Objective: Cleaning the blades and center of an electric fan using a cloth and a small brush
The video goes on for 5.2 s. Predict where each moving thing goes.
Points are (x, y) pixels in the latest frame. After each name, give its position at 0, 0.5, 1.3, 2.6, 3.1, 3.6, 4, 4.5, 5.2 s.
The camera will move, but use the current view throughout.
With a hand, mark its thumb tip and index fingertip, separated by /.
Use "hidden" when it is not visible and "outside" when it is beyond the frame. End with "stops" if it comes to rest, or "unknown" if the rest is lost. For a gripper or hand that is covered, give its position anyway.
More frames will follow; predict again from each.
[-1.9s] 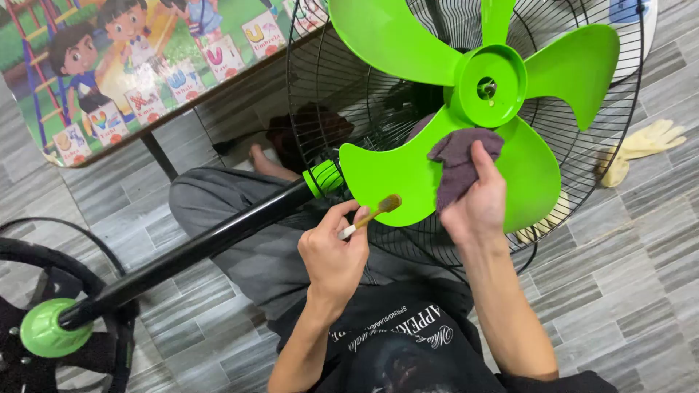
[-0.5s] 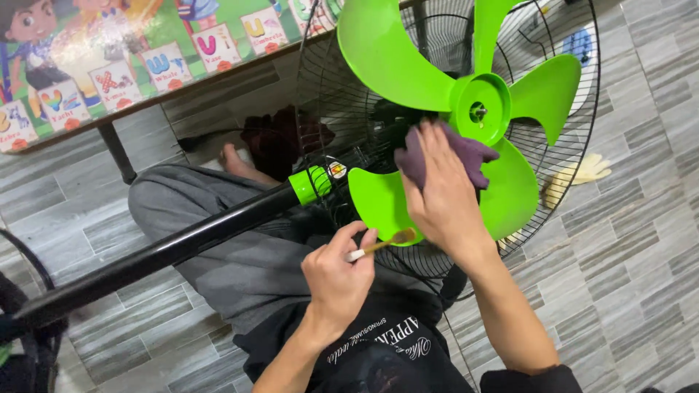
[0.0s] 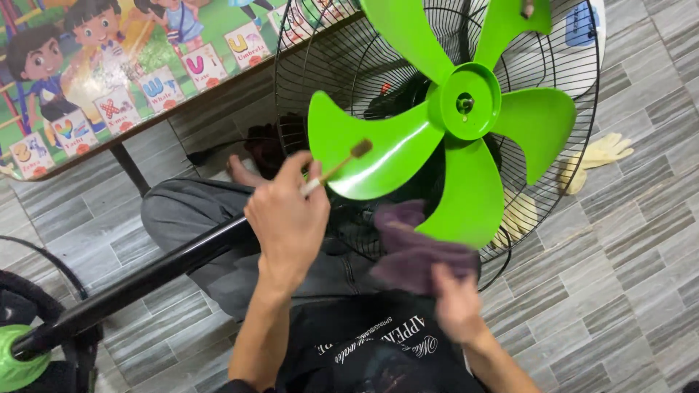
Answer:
purple cloth: (421, 251) (616, 289) (447, 140) (461, 90) (476, 202) (471, 176) (450, 177) (462, 185) (469, 163)
yellow and white toothbrush: (331, 171) (333, 106) (324, 80) (319, 77) (319, 85) (320, 79) (324, 89) (320, 87) (316, 88)
green five-blade fan rotor: (465, 103) (469, 97) (456, 99) (460, 81) (450, 99) (460, 97) (462, 101) (471, 97) (475, 98)
left hand: (314, 169)/(309, 161) (314, 113)/(301, 103) (306, 92)/(300, 77) (305, 92)/(297, 66) (305, 96)/(299, 77) (305, 95)/(300, 71) (309, 100)/(302, 69) (312, 100)/(303, 66) (313, 97)/(305, 61)
right hand: (440, 268)/(421, 249) (634, 262)/(580, 252) (388, 159)/(402, 148) (409, 113)/(422, 65) (488, 226)/(473, 196) (492, 169)/(472, 148) (432, 198)/(449, 159) (439, 215)/(446, 172) (478, 155)/(473, 143)

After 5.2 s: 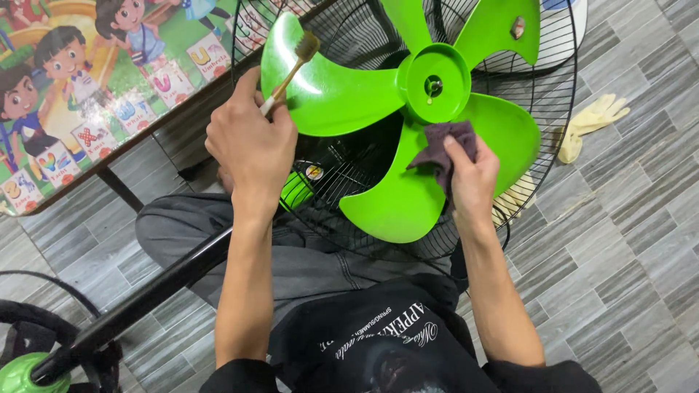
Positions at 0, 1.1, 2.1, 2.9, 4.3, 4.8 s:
purple cloth: (442, 151) (431, 179) (452, 204) (447, 197) (459, 183) (451, 181)
yellow and white toothbrush: (275, 95) (268, 100) (275, 77) (315, 226) (345, 217) (340, 216)
green five-blade fan rotor: (434, 85) (430, 91) (439, 91) (406, 100) (434, 94) (436, 88)
left hand: (273, 105)/(260, 70) (274, 100)/(255, 79) (280, 76)/(238, 46) (324, 211)/(293, 184) (363, 207)/(347, 186) (362, 203)/(346, 188)
right hand: (450, 141)/(445, 130) (422, 187)/(426, 169) (456, 206)/(462, 183) (484, 202)/(479, 181) (418, 194)/(416, 160) (409, 183)/(427, 145)

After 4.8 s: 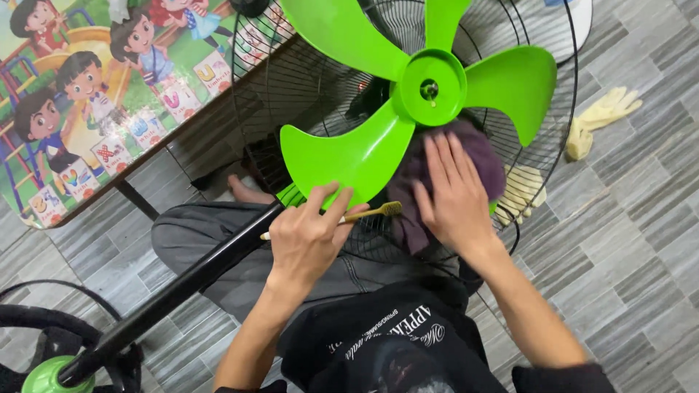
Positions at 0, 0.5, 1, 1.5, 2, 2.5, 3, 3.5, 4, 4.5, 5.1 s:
purple cloth: (453, 180) (457, 172) (454, 174) (447, 142) (563, 217) (550, 179) (526, 195) (540, 198) (501, 211) (471, 175) (445, 158)
yellow and white toothbrush: (341, 219) (344, 224) (342, 223) (349, 230) (349, 232) (314, 208) (317, 205) (311, 204) (309, 199) (309, 193) (319, 197)
green five-blade fan rotor: (429, 88) (422, 88) (425, 88) (417, 89) (417, 91) (417, 92) (421, 96) (418, 94) (413, 99) (418, 105) (416, 89)
left hand: (362, 206)/(346, 192) (366, 206)/(349, 194) (366, 206)/(349, 195) (371, 210)/(353, 200) (363, 212)/(348, 202) (330, 189)/(318, 171) (327, 188)/(317, 169) (325, 187)/(316, 168) (319, 183)/(309, 164) (326, 174)/(313, 161) (334, 179)/(319, 164)
right hand: (412, 184)/(427, 145) (406, 174)/(426, 133) (413, 182)/(430, 142) (421, 140)/(460, 106) (596, 214)/(598, 214) (619, 213)/(595, 163) (581, 188)/(583, 177) (604, 184)/(596, 210) (580, 179)/(526, 163) (459, 158)/(452, 159) (412, 138)/(427, 140)

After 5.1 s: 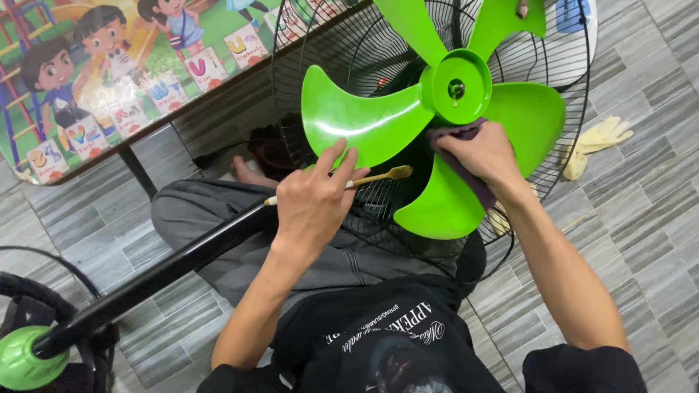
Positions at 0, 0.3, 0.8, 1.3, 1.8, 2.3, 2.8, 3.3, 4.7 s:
purple cloth: (464, 162) (468, 163) (471, 164) (469, 172) (472, 180) (479, 161) (469, 166) (470, 178) (485, 229)
yellow and white toothbrush: (347, 183) (342, 181) (343, 184) (345, 188) (347, 189) (343, 186) (342, 187) (342, 188) (333, 169)
green five-blade fan rotor: (457, 88) (458, 91) (456, 91) (455, 91) (457, 88) (458, 84) (459, 87) (456, 93) (440, 96)
left hand: (364, 167)/(351, 151) (365, 167)/(350, 152) (365, 168)/(352, 154) (366, 170)/(352, 158) (368, 170)/(353, 158) (344, 181)/(350, 154) (349, 178)/(349, 155) (347, 183)/(347, 158) (344, 150)/(333, 133)
right hand: (435, 139)/(448, 143) (450, 136)/(455, 153) (457, 145)/(459, 157) (450, 144)/(457, 157) (452, 166)/(463, 163) (482, 120)/(474, 122) (453, 149)/(455, 149) (461, 150)/(453, 148) (489, 215)/(483, 212)

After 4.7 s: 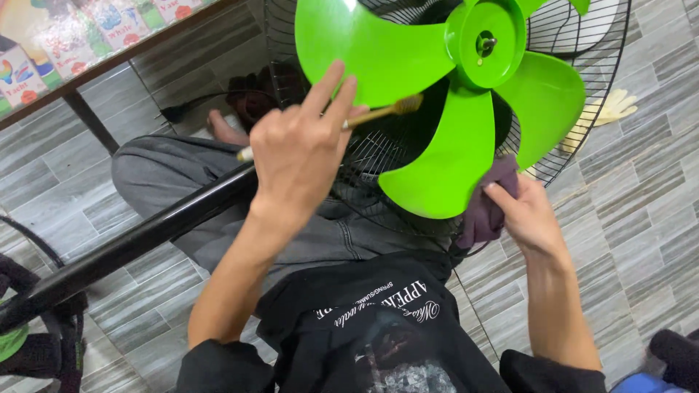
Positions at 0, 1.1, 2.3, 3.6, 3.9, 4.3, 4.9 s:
purple cloth: (487, 205) (416, 145) (407, 138) (402, 143) (411, 146) (419, 137) (461, 134)
yellow and white toothbrush: (339, 126) (334, 42) (337, 36) (336, 42) (334, 44) (335, 47) (335, 41)
green five-blade fan rotor: (485, 44) (472, 46) (471, 40) (480, 37) (482, 41) (485, 40) (497, 35)
left hand: (354, 102)/(343, 79) (341, 31)/(332, 27) (352, 28)/(337, 20) (357, 35)/(345, 9) (355, 35)/(345, 6) (350, 45)/(348, 16) (350, 37)/(355, 2)
right hand: (494, 190)/(487, 187) (355, 177)/(386, 143) (399, 196)/(393, 145) (391, 166)/(393, 142) (392, 198)/(386, 140) (392, 188)/(380, 132) (486, 180)/(483, 154)

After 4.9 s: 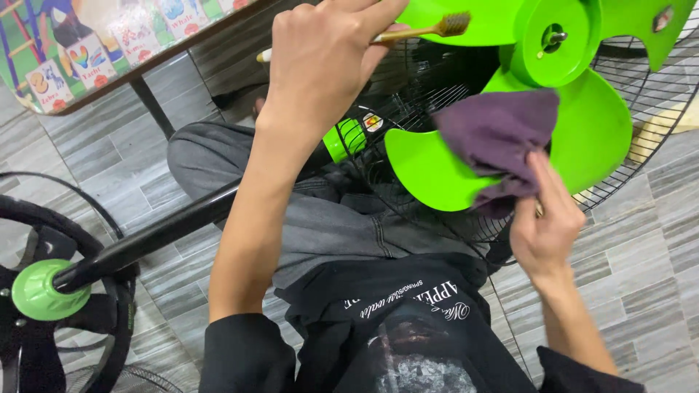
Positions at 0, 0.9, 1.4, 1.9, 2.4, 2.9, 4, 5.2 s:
purple cloth: (502, 140) (523, 205) (584, 162) (698, 170) (548, 109) (574, 193) (544, 179) (566, 189)
yellow and white toothbrush: (374, 38) (391, 172) (428, 212) (430, 211) (424, 194) (413, 191) (405, 183) (484, 241)
green five-blade fan rotor: (554, 38) (559, 43) (530, 50) (529, 41) (535, 31) (550, 39) (556, 45) (536, 56)
left hand: (389, 35)/outside (422, 150)/(402, 128) (456, 195)/(431, 179) (461, 196)/(434, 179) (442, 181)/(425, 170) (434, 174)/(417, 162) (430, 161)/(410, 145) (494, 217)/(493, 203)
right hand: (525, 191)/(525, 163) (512, 222)/(522, 205) (629, 146)/(612, 164) outside/(697, 142) (540, 93)/(537, 90) (573, 202)/(576, 204) (524, 183)/(536, 172) (590, 172)/(589, 165)

